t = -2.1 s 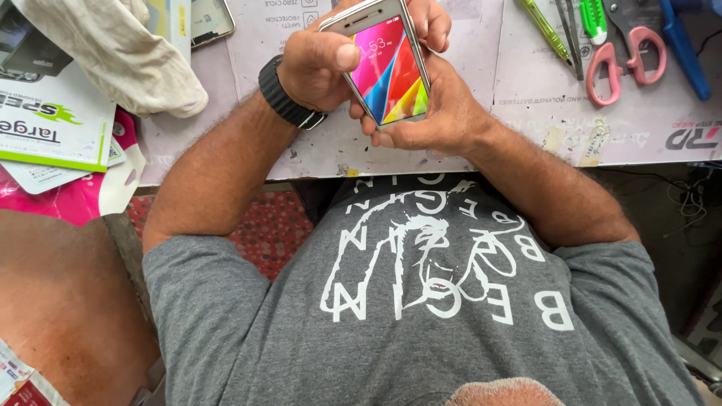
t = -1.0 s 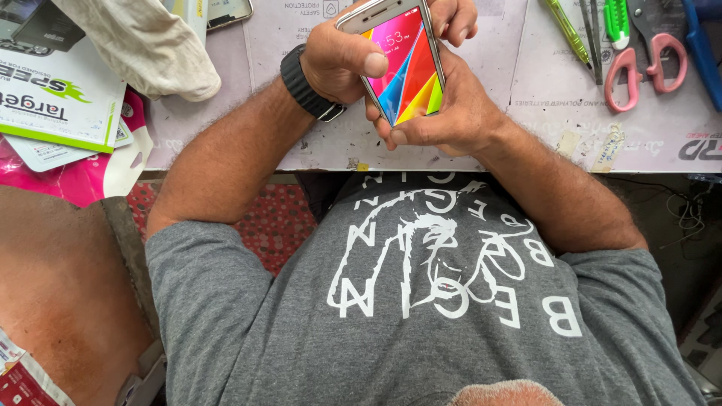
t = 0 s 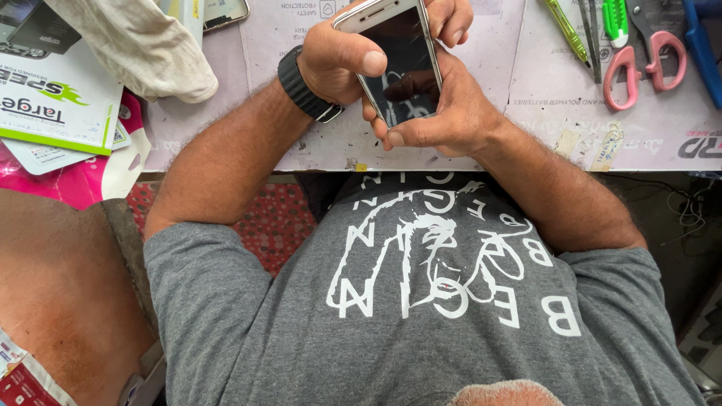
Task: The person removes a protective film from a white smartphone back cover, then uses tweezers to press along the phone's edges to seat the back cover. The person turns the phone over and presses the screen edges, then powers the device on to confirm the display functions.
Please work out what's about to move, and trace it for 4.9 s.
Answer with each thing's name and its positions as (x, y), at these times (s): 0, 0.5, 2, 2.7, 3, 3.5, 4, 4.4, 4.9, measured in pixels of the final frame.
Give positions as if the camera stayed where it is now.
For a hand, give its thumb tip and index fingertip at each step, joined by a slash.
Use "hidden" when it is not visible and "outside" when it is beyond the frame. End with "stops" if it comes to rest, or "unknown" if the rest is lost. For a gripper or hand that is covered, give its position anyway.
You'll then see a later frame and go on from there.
left hand: (372, 72)/(424, 44) (366, 51)/(434, 23) (374, 49)/(425, 44) (383, 40)/(424, 45) (376, 45)/(428, 41) (370, 33)/(420, 34) (365, 40)/(425, 28) (370, 53)/(421, 38) (374, 47)/(403, 39)
right hand: (392, 136)/(375, 73) (430, 91)/(378, 60) (439, 61)/(375, 78) (438, 63)/(383, 67) (439, 66)/(373, 71) (437, 74)/(373, 60) (413, 121)/(379, 67) (406, 123)/(378, 92) (390, 133)/(375, 88)

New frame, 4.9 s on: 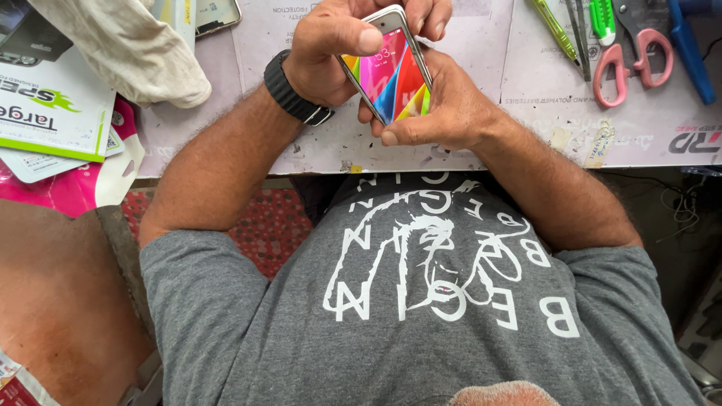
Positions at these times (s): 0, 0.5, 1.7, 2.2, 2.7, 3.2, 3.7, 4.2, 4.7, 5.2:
white smartphone: (387, 68) (389, 66) (391, 71) (393, 70) (416, 62) (437, 40) (451, 74) (445, 84) stops
left hand: (367, 50)/(397, 42) (358, 30)/(421, 22) (366, 7)/(405, 28) (368, 11)/(399, 30) (366, 22)/outside (422, 60)/outside (431, 50)/(426, 27) (432, 73)/(407, 40) (425, 67)/(412, 35) (429, 69)/(413, 37)
right hand: (386, 136)/(370, 91) (388, 131)/(371, 87) (420, 118)/(373, 54) (425, 120)/(373, 49) (435, 96)/(397, 56) (430, 103)/(423, 17) (449, 121)/(421, 35) (452, 123)/(416, 52) (449, 114)/(408, 51) (449, 116)/(407, 51)

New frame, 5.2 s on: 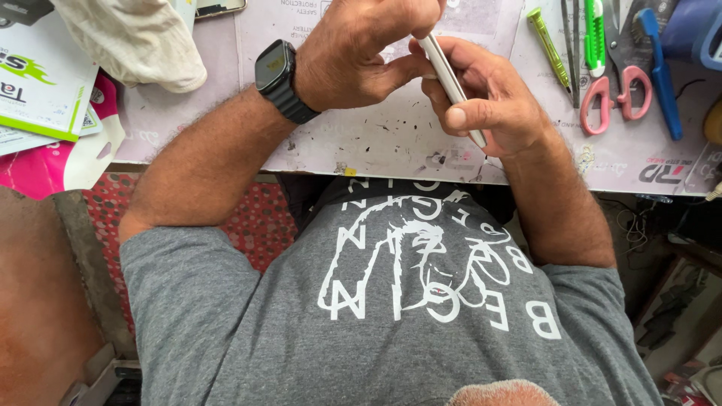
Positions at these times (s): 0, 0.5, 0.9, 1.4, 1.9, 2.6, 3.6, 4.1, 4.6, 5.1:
white smartphone: (450, 86) (451, 82) (452, 71) (455, 77) (465, 113) (468, 60) (450, 56) (478, 63) (486, 61) (472, 60)
white phone back cover: hidden hidden hidden hidden hidden hidden (435, 48) (466, 64) (479, 60) (463, 57)
left hand: (436, 70)/(427, 36) (424, 62)/(425, 36) (425, 67)/(443, 53) (430, 97)/(451, 99) (452, 132)/(466, 137) (444, 42)/(449, 7) (437, 52)/(438, 6) (471, 89)/(479, 26) (457, 123)/(494, 18) (442, 101)/(494, 14)
right hand: (456, 118)/(414, 50) (470, 79)/(414, 49) (478, 50)/(425, 52) (483, 45)/(465, 62) (482, 61)/(458, 73) (474, 86)/(457, 17) (452, 98)/outside (488, 118)/outside (457, 128)/(494, 1) (446, 115)/(492, 10)

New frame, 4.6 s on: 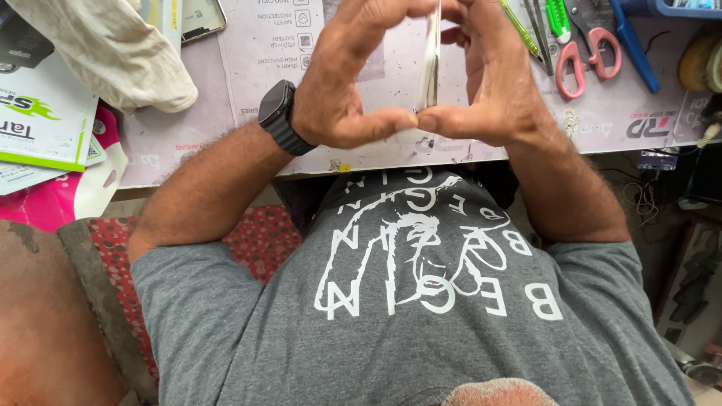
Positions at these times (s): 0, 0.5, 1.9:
white smartphone: (434, 54) (425, 56) (460, 47)
white phone back cover: (428, 54) (416, 53) (414, 18)
left hand: (416, 115)/(427, 12) (404, 98)/(433, 9) (369, 44)/(393, 27)
right hand: (421, 121)/outside (412, 111)/(436, 7) (421, 112)/outside

